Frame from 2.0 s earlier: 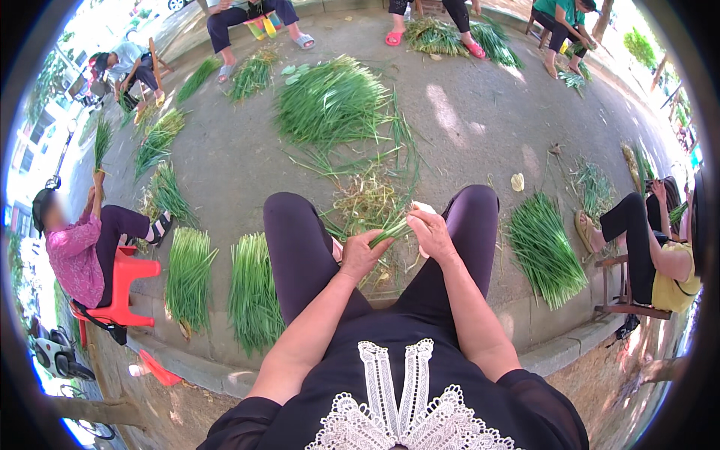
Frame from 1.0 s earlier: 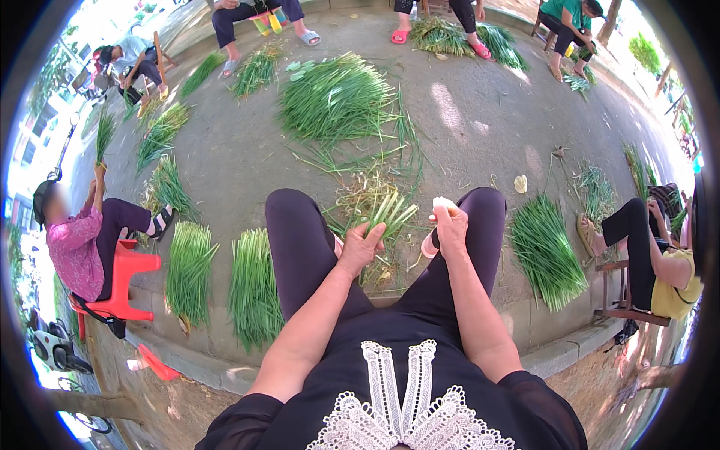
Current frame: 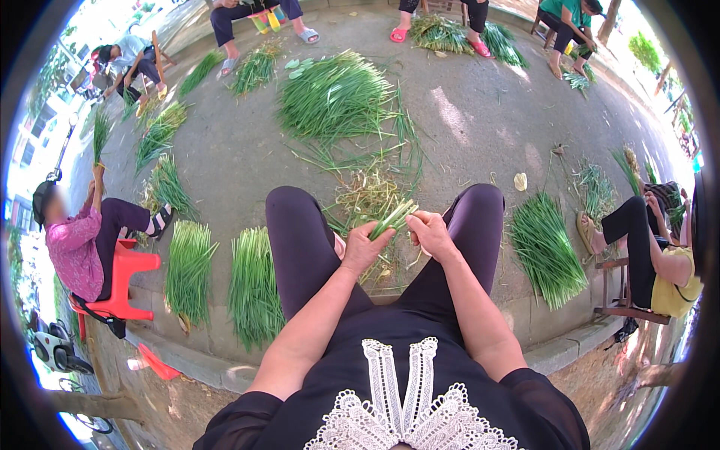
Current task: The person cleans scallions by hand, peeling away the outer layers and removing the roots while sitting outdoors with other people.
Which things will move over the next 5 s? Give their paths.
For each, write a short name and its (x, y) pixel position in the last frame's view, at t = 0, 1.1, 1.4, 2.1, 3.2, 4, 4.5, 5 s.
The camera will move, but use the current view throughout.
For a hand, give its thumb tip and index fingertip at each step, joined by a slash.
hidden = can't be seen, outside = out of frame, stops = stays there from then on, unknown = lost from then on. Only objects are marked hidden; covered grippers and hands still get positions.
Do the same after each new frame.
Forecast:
bunch of green scallions: (387, 223) (393, 228) (388, 225) (389, 225) (371, 217) stops
left hand: (392, 232)/(388, 233) (391, 235)/(389, 226) (392, 234)/(386, 227) (391, 233)/(386, 225) (381, 223)/(380, 221) stops
right hand: (408, 217)/(409, 229) (400, 226)/(405, 240) (405, 221)/(407, 235) (399, 225)/(402, 235) (419, 212)/(416, 207) (418, 204)/(414, 214) (427, 206)/(424, 208) (419, 209)/(417, 205)

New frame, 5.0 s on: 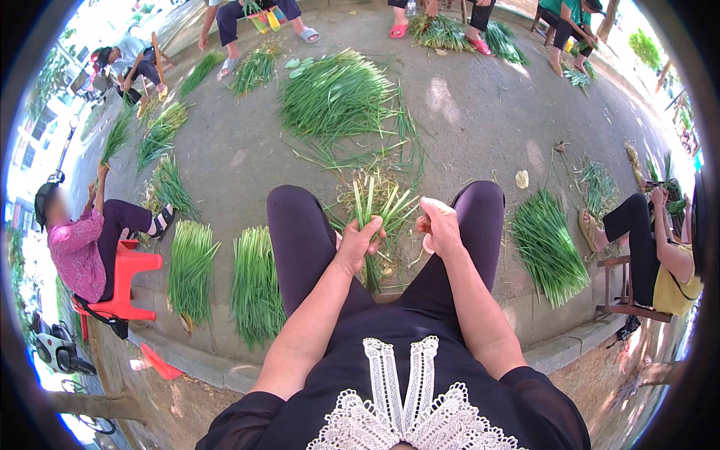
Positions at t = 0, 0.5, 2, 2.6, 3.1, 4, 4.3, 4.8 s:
bunch of green scallions: (371, 215) (368, 213) (372, 215) (388, 225) (381, 220) (367, 215) stops
left hand: (378, 220)/(379, 222) (376, 218)/(378, 219) (389, 229)/(386, 227) (401, 246)/(398, 241) (393, 228)/(394, 230) (376, 218)/(381, 219) stops
right hand: (420, 207)/(418, 203) (428, 200)/(421, 197) (422, 199)/(411, 205) (419, 201)/(408, 206) (421, 203)/(411, 207) (398, 218)/(395, 216) (398, 224)/(399, 233) (402, 229)/(402, 225)

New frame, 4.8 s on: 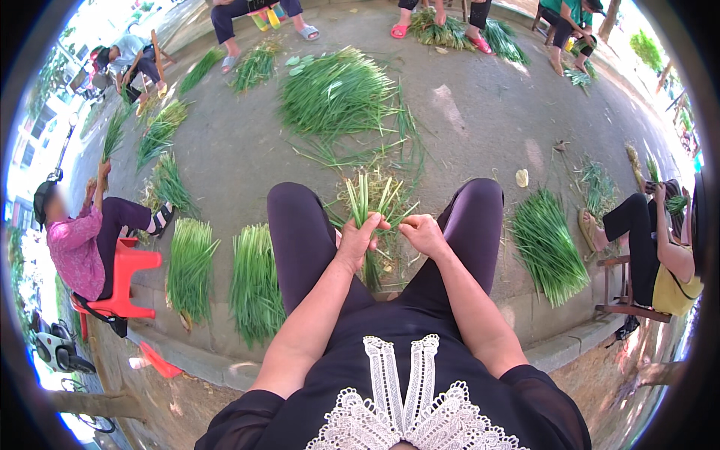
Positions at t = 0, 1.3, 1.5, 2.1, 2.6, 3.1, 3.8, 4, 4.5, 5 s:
left hand: (376, 217)/(381, 219) (391, 227)/(394, 231) stops
right hand: (402, 227)/(402, 223) (417, 205)/(412, 204) (414, 209)/(410, 205) (415, 206)/(411, 207) (420, 202)/(410, 203) (414, 208)/(408, 202) (415, 208)/(416, 226) (417, 209)/(419, 227) (432, 201)/(430, 197) (408, 209)/(403, 221)

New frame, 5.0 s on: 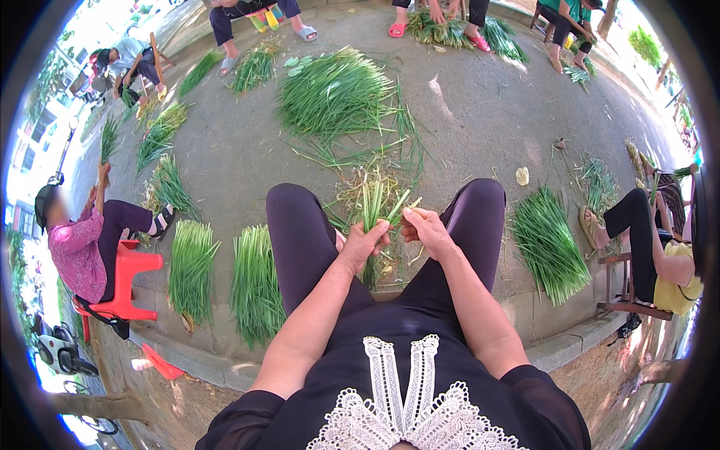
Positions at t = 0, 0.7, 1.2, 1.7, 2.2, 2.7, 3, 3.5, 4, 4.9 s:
bunch of green scallions: (375, 215) (372, 214) (372, 215) (372, 214) (375, 215) (366, 215) (334, 213) (370, 217) (378, 220) (377, 215)
small bunch of scallion stalks: hidden hidden hidden hidden hidden hidden (447, 217) hidden hidden (417, 256)
left hand: (386, 225)/(390, 228) (384, 222)/(389, 226) (385, 224)/(389, 227) (384, 223)/(388, 226) (388, 225)/(391, 226) (375, 217)/(380, 217) (350, 209)/(355, 208) (385, 223)/(389, 224) (391, 228)/(394, 231) (386, 225)/(385, 228)
right hand: (407, 208)/(402, 221) (427, 201)/(422, 201) (403, 212)/(400, 219) (432, 199)/(427, 198) (418, 199)/(409, 204) (425, 197)/(415, 201) (463, 187)/(453, 187) (416, 197)/(413, 204) (409, 201)/(404, 209) (419, 199)/(417, 205)

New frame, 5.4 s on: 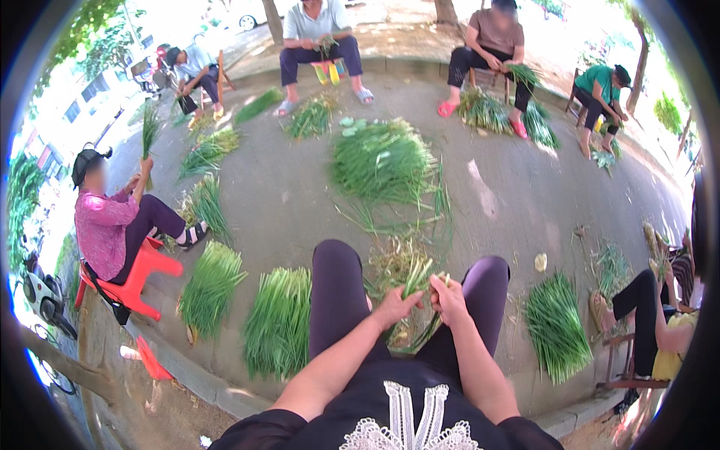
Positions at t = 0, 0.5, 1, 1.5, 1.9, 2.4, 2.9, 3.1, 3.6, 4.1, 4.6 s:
bunch of green scallions: (412, 283) (404, 278) (395, 273) (395, 277) (400, 278) (405, 283) (400, 278) (402, 280) (412, 286) (404, 281) (405, 286)
left hand: (422, 295)/(420, 298) (414, 289)/(414, 289) (409, 283)/(408, 283) (410, 287)/(408, 284) (413, 289)/(411, 287) (412, 292)/(409, 289) (411, 290)/(408, 288) (411, 290)/(407, 287) (415, 293)/(411, 288) (412, 292)/(408, 289) (416, 290)/(418, 293)
right hand: (434, 278)/(434, 287) (421, 283)/(421, 295) (438, 272)/(437, 283) (435, 277)/(431, 280) (417, 284)/(416, 291) (424, 285)/(426, 295) (436, 278)/(432, 283) (421, 288)/(419, 289) (424, 289)/(421, 296) (444, 273)/(441, 278) (442, 270)/(433, 279)

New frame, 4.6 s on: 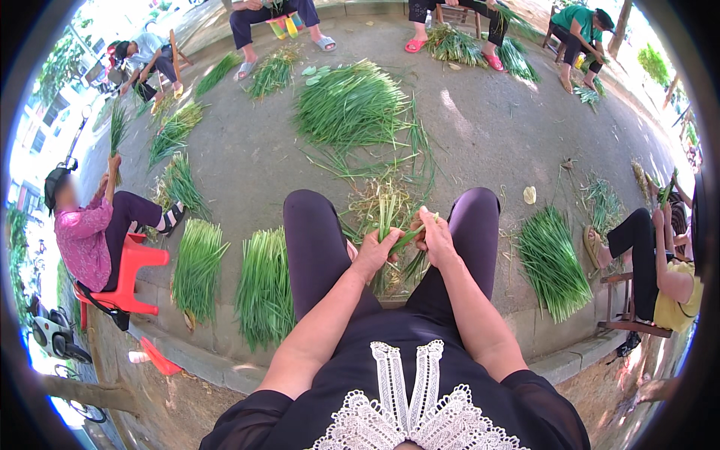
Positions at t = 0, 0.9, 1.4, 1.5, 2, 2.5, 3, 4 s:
right hand: (424, 208)/(416, 218) (424, 210)/(418, 215) (435, 205)/(430, 214) (432, 206)/(428, 214) (423, 213)/(418, 218) (424, 216)/(418, 223) (425, 219)/(420, 224) (413, 228)/(414, 237)

